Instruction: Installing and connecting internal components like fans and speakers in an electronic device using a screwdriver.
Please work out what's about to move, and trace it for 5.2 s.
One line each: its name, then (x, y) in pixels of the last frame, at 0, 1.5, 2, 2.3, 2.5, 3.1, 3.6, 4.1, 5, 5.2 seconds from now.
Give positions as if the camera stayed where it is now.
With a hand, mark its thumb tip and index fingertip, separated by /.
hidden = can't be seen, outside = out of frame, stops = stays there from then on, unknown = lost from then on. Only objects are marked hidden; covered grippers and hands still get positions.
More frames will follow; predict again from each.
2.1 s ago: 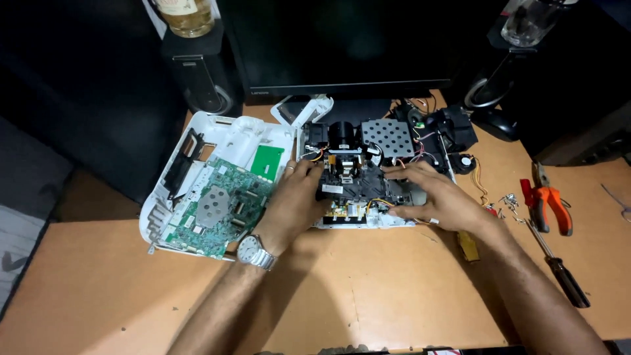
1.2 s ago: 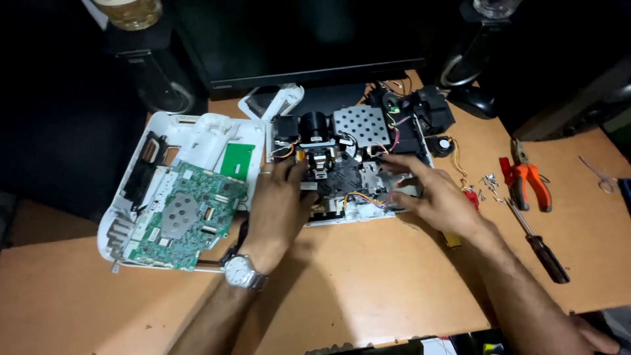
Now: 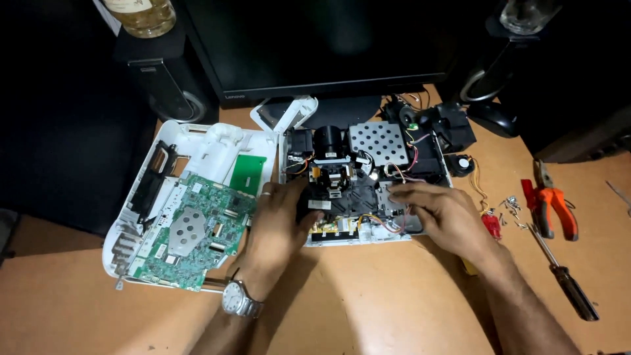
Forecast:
black optical engine with lens: (343, 193) (340, 194) (335, 192) (334, 191) (334, 189) (332, 187) (337, 175) (315, 175) (207, 171) (202, 169)
left hand: (319, 214)/(308, 180) (287, 196)/(297, 180) (288, 205)/(298, 178) (286, 202)/(298, 179) (289, 204)/(298, 180) (273, 193)/(285, 170) (264, 192)/(277, 173) (246, 260)/(261, 246) (125, 249)/(132, 232) (129, 249)/(138, 232)
right hand: (414, 208)/(393, 203) (376, 226)/(378, 184) (342, 223)/(366, 174) (338, 219)/(367, 175) (340, 219)/(369, 176) (340, 221)/(369, 176) (355, 219)/(374, 157) (316, 222)/(339, 158) (219, 205)/(222, 148) (215, 200)/(215, 147)

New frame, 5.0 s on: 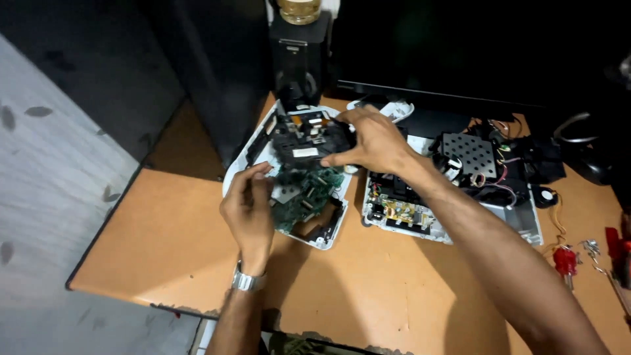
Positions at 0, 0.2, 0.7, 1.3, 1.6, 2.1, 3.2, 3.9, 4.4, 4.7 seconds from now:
black optical engine with lens: (311, 140) (304, 139) (294, 144) (301, 144) (312, 145) (317, 145) stops
round speaker in black bracket: (485, 131) (485, 131) (485, 131) (485, 131) (485, 131) (485, 131) (488, 122) (574, 136) (513, 264) (514, 270)
left hand: (256, 177)/(266, 165) (256, 179)/(267, 167) (260, 176)/(268, 168) (271, 180)/(284, 171) (308, 181)/(318, 177) (470, 241)/(483, 236) (447, 243)/(460, 235) (450, 240)/(468, 235) (460, 253)/(476, 251) (459, 260)/(476, 257)
right hand: (326, 166)/(337, 121) (320, 162)/(328, 120) (315, 167)/(323, 123) (323, 165)/(328, 123) (366, 140)/(367, 130) (556, 162)/(559, 170) (486, 131)/(497, 130) (576, 163)/(573, 126) (514, 286)/(494, 247) (510, 290)/(491, 248)

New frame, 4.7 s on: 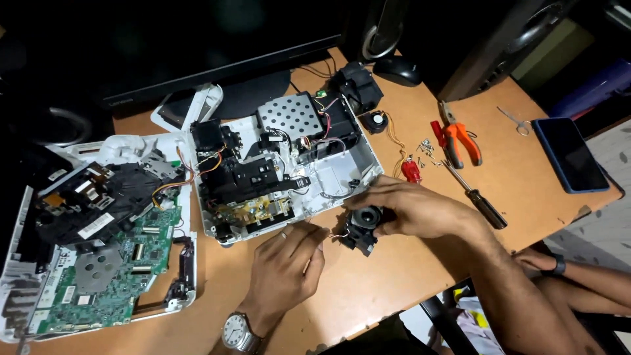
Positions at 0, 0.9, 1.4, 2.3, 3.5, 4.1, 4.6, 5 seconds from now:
round speaker in black bracket: (362, 226) (357, 229) (357, 229) hidden (356, 230) (377, 224) (367, 196) (366, 182)
small black blower fan with orange wires: (375, 120) (378, 120) (411, 91) (289, 199) (298, 210) stops
left hand: (314, 243)/(327, 233) (290, 234)/(301, 223) (291, 237)/(302, 226) (280, 216)/(277, 188) (295, 223)/(296, 191) (295, 227)/(297, 195) (295, 227)/(297, 195) (292, 223)/(294, 190)
right hand: (376, 236)/(345, 206) (369, 130)/(379, 114) (410, 105)/(419, 78) (313, 230)/(305, 188) (367, 261)/(356, 214) (375, 265)/(371, 196) (383, 210)/(379, 172) (374, 199)/(378, 159)

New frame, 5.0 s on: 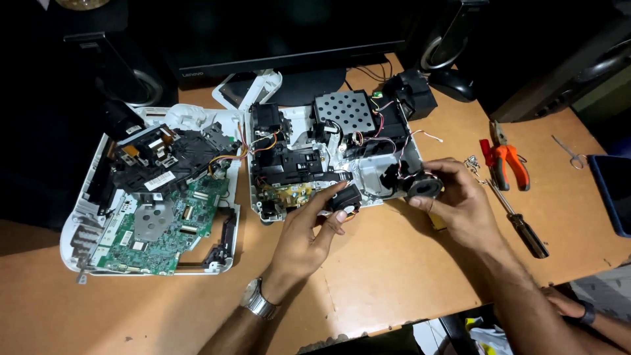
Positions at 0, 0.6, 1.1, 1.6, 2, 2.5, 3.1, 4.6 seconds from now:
round speaker in black bracket: (414, 184) (411, 173) (411, 177) (411, 175) (410, 191) (398, 200) (409, 199) (396, 197)
small black blower fan with orange wires: (344, 199) (344, 197) (345, 199) (354, 230) (356, 230) (355, 225) stops
left hand: (340, 211)/(346, 179) (341, 211)/(344, 182) (343, 209)/(345, 182) (352, 231)/(355, 212) (353, 232)/(356, 211) (388, 232)/(369, 182) (391, 221)/(384, 188) (384, 213)/(379, 185)
right hand: (415, 204)/(426, 166) (418, 184)/(416, 151) (420, 181)/(413, 162) (420, 184)/(416, 163) (419, 203)/(419, 188) (415, 216)/(422, 205) (445, 207)/(437, 192) (404, 196)/(400, 190)

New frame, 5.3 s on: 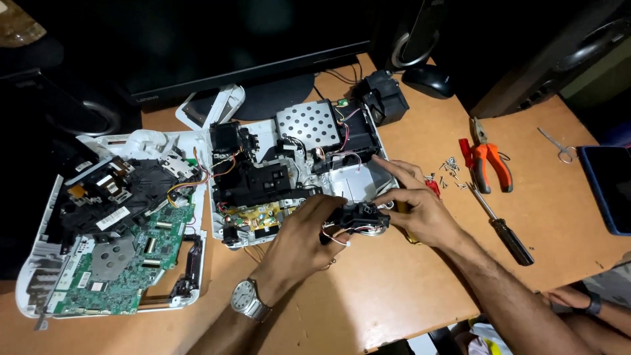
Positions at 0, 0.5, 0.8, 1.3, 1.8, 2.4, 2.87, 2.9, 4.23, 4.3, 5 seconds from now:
round speaker in black bracket: (359, 217) (361, 217) (365, 220) (366, 223) (366, 225) (364, 226) (364, 228) (364, 228) (366, 227) (366, 228) (362, 222)
left hand: (352, 233)/(346, 203) (350, 235)/(355, 209) (358, 235)/(360, 209) (361, 243)/(355, 221) (347, 246)/(355, 224) (349, 245)/(352, 228) (344, 247)/(352, 229) (343, 247)/(352, 229) (342, 246)/(358, 217) (342, 244)/(357, 217) (351, 241)/(348, 224)

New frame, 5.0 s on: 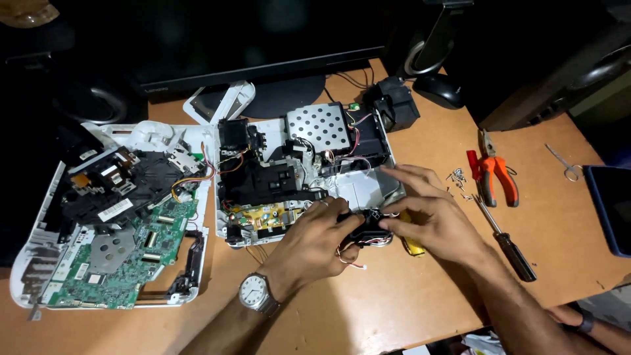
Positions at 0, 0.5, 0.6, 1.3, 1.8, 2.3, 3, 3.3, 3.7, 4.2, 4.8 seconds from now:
left hand: (357, 246)/(355, 229) (360, 245)/(352, 228) (359, 244)/(353, 226) (359, 251)/(353, 231) (359, 249)/(355, 229) (360, 246)/(351, 231) (356, 243)/(358, 223) (355, 243)/(357, 223) (353, 243)/(359, 221) (350, 242)/(362, 218) (359, 240)/(369, 213)
right hand: (383, 228)/(383, 215) (379, 221)/(383, 215) (379, 224)/(382, 218) (385, 230)/(386, 227) (384, 231)/(385, 226) (379, 226)/(376, 221) (380, 223)/(378, 215) (377, 220)/(377, 214) (388, 220)/(382, 214) (376, 220)/(374, 216) (439, 185)/(434, 182)

